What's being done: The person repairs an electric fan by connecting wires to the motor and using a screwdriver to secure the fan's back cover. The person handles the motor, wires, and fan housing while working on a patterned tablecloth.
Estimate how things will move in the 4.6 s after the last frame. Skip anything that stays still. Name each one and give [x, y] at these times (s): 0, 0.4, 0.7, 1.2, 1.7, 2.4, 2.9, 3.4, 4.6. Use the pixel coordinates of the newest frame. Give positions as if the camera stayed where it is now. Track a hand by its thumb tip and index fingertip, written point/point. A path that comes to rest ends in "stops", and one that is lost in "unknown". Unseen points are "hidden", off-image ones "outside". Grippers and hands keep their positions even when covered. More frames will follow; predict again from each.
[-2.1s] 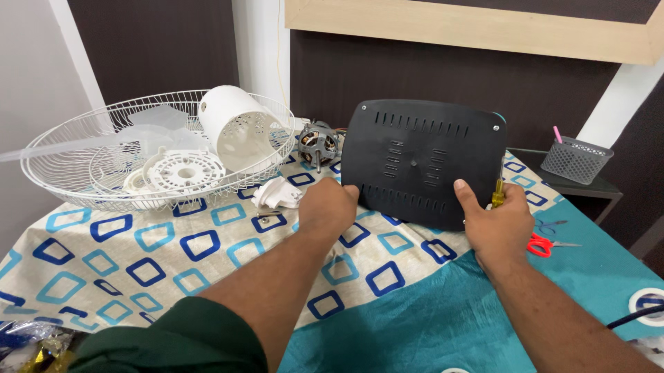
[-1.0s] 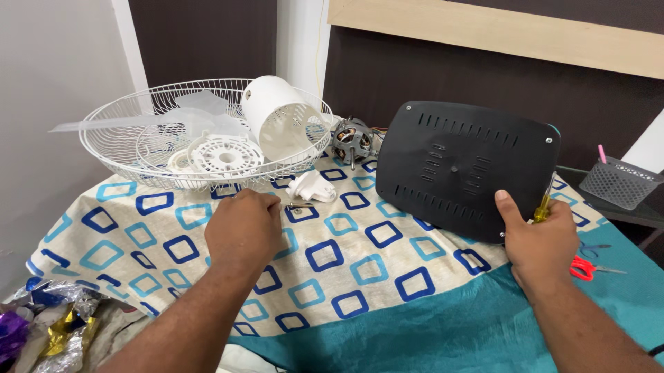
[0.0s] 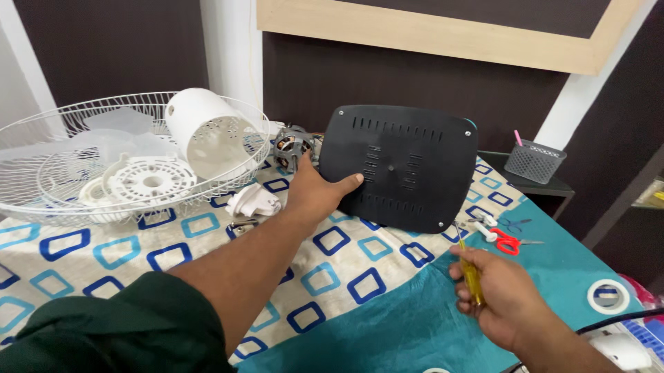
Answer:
yellow screwdriver: [468, 269] [469, 267] [472, 263] [474, 255] [477, 240] stops
left hand: [358, 178]/[316, 155] [368, 185]/[341, 172] [370, 191]/[351, 182] [373, 197]/[350, 184] [372, 199]/[355, 181] [372, 199]/[350, 181] stops
right hand: [468, 254]/[457, 257] [467, 245]/[452, 257] [474, 246]/[453, 252] [479, 245]/[459, 250] [472, 252]/[477, 243] [471, 249]/[483, 243] [472, 247]/[480, 240] [471, 234]/[489, 230] [474, 246]/[495, 218]

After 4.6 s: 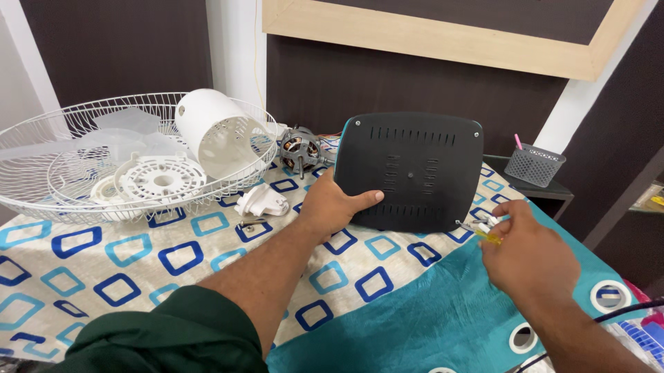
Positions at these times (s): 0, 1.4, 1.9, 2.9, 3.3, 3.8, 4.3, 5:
yellow screwdriver: [486, 235] [472, 215] [477, 213] [493, 205] [483, 197] [337, 219] [303, 225] [310, 220]
small silver screw: [458, 222] [456, 222] [459, 222] [463, 219] [402, 225] [313, 232] [285, 250] [240, 231]
left hand: [380, 198]/[356, 180] [381, 196]/[360, 180] [382, 197]/[357, 180] [382, 196]/[360, 181] [370, 188]/[333, 171] [286, 224]/[284, 228] [279, 251]/[276, 245] [235, 235]/[227, 235]
right hand: [483, 246]/[503, 219] [454, 225]/[464, 227] [451, 226]/[463, 229] [465, 217]/[465, 219] [454, 206]/[456, 210] [315, 240]/[315, 238] [287, 252]/[287, 242] [292, 240]/[293, 236]

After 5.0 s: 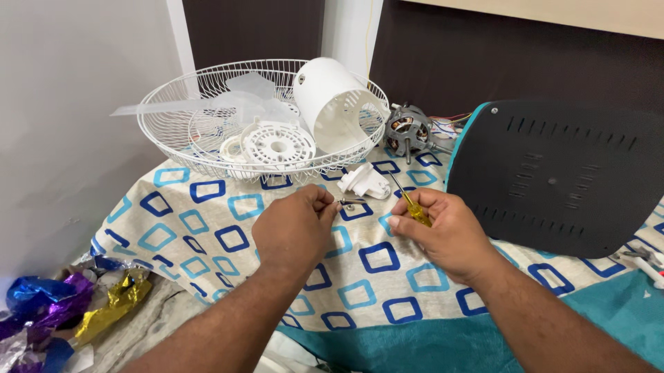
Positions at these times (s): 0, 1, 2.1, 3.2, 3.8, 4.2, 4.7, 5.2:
yellow screwdriver: [412, 205] [433, 182] [460, 145] [457, 140] [462, 131] stops
left hand: [335, 207]/[327, 205] [439, 203]/[434, 182] [462, 162]/[444, 143] [458, 156]/[447, 133] [459, 148]/[442, 138] [459, 136]/[445, 159] [468, 122]/[466, 136] [470, 141]/[442, 147]
right hand: [391, 222]/[391, 219] [441, 170]/[440, 167] [487, 153]/[513, 98] [486, 153]/[510, 96] [479, 154]/[503, 108] stops

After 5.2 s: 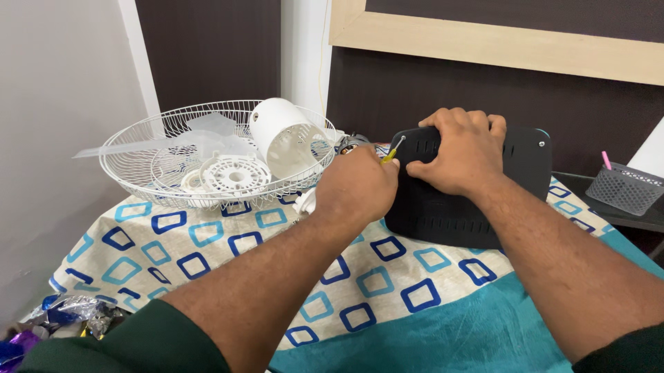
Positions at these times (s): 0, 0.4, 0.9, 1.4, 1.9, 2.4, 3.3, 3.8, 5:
yellow screwdriver: [391, 154] [394, 155] [400, 164] [454, 146] [580, 187] [579, 170] [578, 163] [566, 156] [559, 155]
left hand: [395, 160]/[377, 167] [389, 147]/[389, 165] [404, 144]/[401, 154] [468, 152]/[488, 177] [546, 157]/[548, 105] [515, 183]/[506, 131] [513, 183]/[507, 129] [510, 182]/[507, 130] [508, 179]/[506, 133]
right hand: [411, 172]/[426, 132] [414, 172]/[427, 131] [419, 171]/[428, 124] [477, 162]/[464, 154] [570, 193]/[580, 181] [572, 179]/[576, 156] [576, 172]/[573, 160] [566, 163]/[567, 156] [562, 143]/[588, 163]

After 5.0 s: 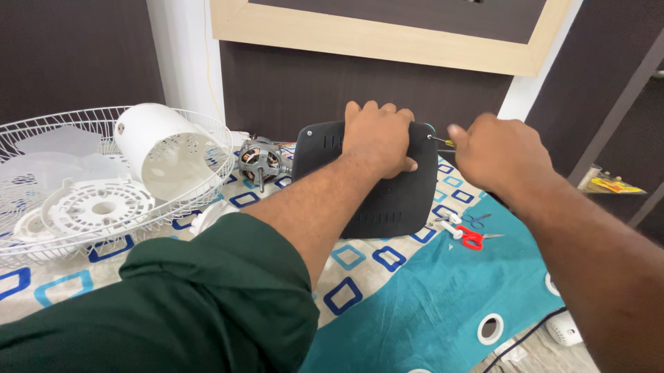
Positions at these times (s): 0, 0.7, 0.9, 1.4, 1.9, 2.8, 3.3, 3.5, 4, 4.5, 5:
yellow screwdriver: [450, 143] [454, 143] [458, 139] [459, 139] [458, 142] [452, 141] [456, 144] [453, 144] [446, 126] [439, 123] [435, 124]
right hand: [451, 132]/[474, 148] [462, 141]/[484, 126] [454, 147]/[470, 121] [453, 140]/[476, 115] [456, 151]/[473, 116] [458, 140]/[475, 120] [459, 145]/[475, 112] [455, 153]/[466, 143] [425, 134]/[440, 150] [431, 136]/[438, 145] [431, 140]/[440, 135]

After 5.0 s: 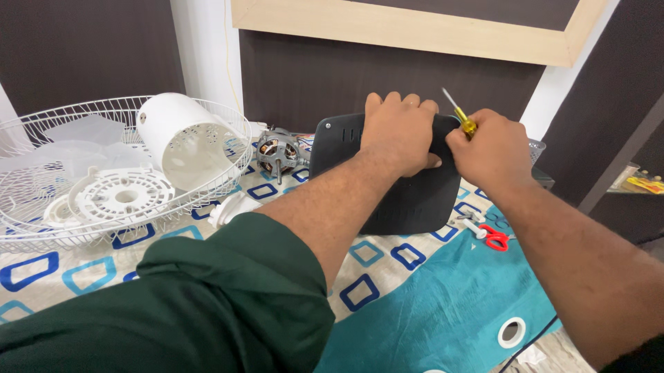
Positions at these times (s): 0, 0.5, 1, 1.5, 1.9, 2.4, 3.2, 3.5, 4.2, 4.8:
yellow screwdriver: [463, 117] [461, 120] [468, 121] [460, 118] [473, 131] [441, 225] [326, 233] [344, 219] [357, 239] [394, 203]
left hand: [435, 168]/[425, 120] [436, 168]/[427, 118] [437, 168]/[427, 118] [437, 167]/[427, 118] [437, 167]/[428, 117] [409, 214]/[424, 165] [269, 256]/[269, 254] [189, 260]/[186, 259] [202, 259]/[200, 240] [341, 176]/[294, 127]
right hand: [458, 134]/[468, 128] [454, 133]/[465, 131] [450, 136]/[470, 130] [457, 135]/[466, 127] [455, 152]/[459, 161] [424, 214]/[423, 221] [315, 247]/[309, 255] [335, 235]/[324, 241] [363, 224]/[339, 238] [402, 186]/[377, 196]

